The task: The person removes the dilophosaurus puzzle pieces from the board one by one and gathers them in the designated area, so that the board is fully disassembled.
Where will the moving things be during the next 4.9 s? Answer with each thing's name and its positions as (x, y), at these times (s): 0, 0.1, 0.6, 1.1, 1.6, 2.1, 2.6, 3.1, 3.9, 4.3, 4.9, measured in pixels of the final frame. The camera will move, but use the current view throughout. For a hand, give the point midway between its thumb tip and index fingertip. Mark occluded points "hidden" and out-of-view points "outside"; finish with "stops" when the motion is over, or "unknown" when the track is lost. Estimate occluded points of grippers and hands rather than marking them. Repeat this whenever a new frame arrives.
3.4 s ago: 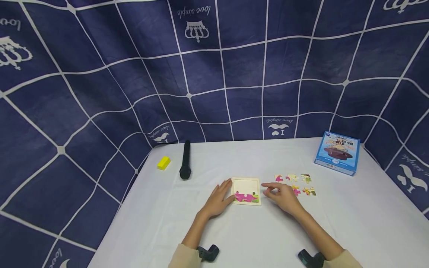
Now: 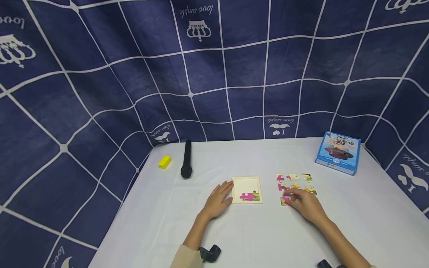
mostly pink puzzle edge piece: (248, 197) (248, 197) (248, 197) (248, 197) (247, 197) (247, 197) (247, 195) (285, 193) (299, 201) stops
right hand: (286, 200) (286, 200) (265, 197) (249, 198) (248, 200) (248, 199) (250, 197) (288, 194) (304, 203) (295, 199) (260, 196)

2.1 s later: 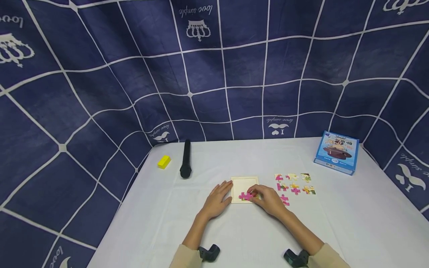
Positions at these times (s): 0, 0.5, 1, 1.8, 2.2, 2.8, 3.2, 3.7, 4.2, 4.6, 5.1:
mostly pink puzzle edge piece: (247, 197) (246, 195) (284, 192) (298, 200) stops
green and pink puzzle corner piece: (255, 195) (255, 195) (255, 195) (255, 195) (255, 195) (255, 195) (255, 195) (254, 195) (253, 194) (267, 191) (307, 193)
right hand: (247, 199) (249, 196) (287, 194) (303, 202) (294, 199) (259, 196) (253, 196) (252, 197) (251, 196) (267, 192) (308, 193)

